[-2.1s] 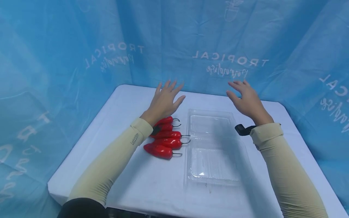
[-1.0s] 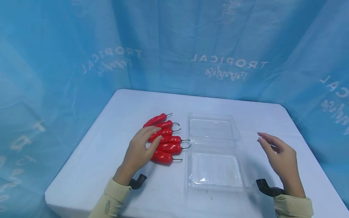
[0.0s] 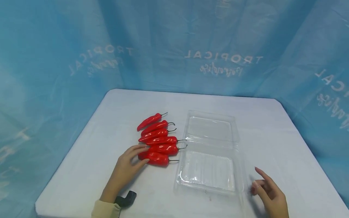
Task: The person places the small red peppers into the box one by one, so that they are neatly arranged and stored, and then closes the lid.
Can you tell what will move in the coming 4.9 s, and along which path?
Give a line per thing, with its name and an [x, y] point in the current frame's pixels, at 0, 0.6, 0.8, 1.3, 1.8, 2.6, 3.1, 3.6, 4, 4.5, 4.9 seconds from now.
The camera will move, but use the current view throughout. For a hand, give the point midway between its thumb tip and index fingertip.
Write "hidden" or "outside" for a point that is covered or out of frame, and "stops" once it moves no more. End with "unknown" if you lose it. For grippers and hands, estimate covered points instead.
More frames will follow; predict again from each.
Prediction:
red chili pepper: [155, 159] [155, 159] [155, 159] [156, 160] [156, 160] [151, 157] [144, 155] [147, 152] [152, 150] [162, 150] [173, 150]
left hand: [146, 154] [144, 157] [145, 157] [145, 159] [145, 159] [139, 159] [130, 158] [132, 155] [137, 152] [146, 151] [158, 150]
right hand: [251, 174] [241, 179] stops

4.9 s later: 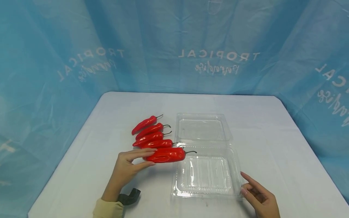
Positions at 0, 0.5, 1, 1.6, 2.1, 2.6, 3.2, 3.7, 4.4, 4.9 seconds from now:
red chili pepper: [166, 156] [179, 158] [188, 156] [197, 156] [202, 157] [202, 159] [201, 158] [202, 159] [204, 159] [203, 162]
left hand: [151, 155] [163, 157] [173, 155] [182, 155] [188, 156] [190, 159] [190, 161] [190, 161] [192, 160] [189, 156]

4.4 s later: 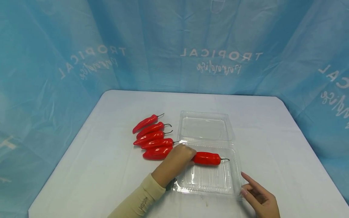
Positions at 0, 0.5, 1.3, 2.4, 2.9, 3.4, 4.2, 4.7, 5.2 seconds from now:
red chili pepper: [158, 153] [158, 153] [158, 153] [152, 148] [153, 157] [152, 158] [152, 156] [147, 158] [139, 157]
left hand: [191, 159] [189, 156] [156, 150] [150, 156] [151, 158] [151, 158] [147, 157] [141, 160] [134, 161]

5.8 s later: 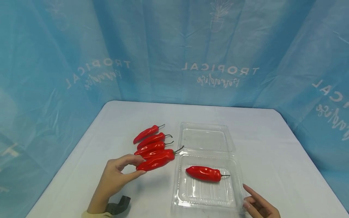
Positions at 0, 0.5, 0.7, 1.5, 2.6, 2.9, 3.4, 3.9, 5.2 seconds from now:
red chili pepper: [156, 160] [186, 170] [191, 172] [203, 181] [205, 180] [205, 184] stops
left hand: [143, 164] [170, 170] [176, 172] [191, 176] [193, 178] [194, 179] [193, 179] [183, 165] [149, 159]

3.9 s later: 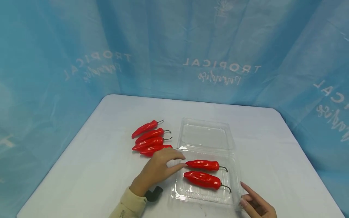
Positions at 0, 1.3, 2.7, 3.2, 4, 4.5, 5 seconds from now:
red chili pepper: [155, 150] [157, 153] [148, 145] [147, 142] [154, 144] [162, 146] [173, 154]
left hand: [181, 162] [147, 155] [133, 146] [130, 143] [137, 145] [144, 148] [154, 153]

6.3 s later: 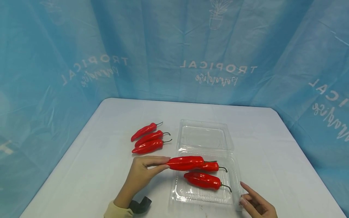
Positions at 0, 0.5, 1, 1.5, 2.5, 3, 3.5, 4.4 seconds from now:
red chili pepper: [185, 163] [191, 167] [196, 171] [200, 174] [205, 183] [206, 188] stops
left hand: [166, 161] [171, 164] [176, 167] [178, 170] [184, 179] [187, 182] [189, 187] [189, 187]

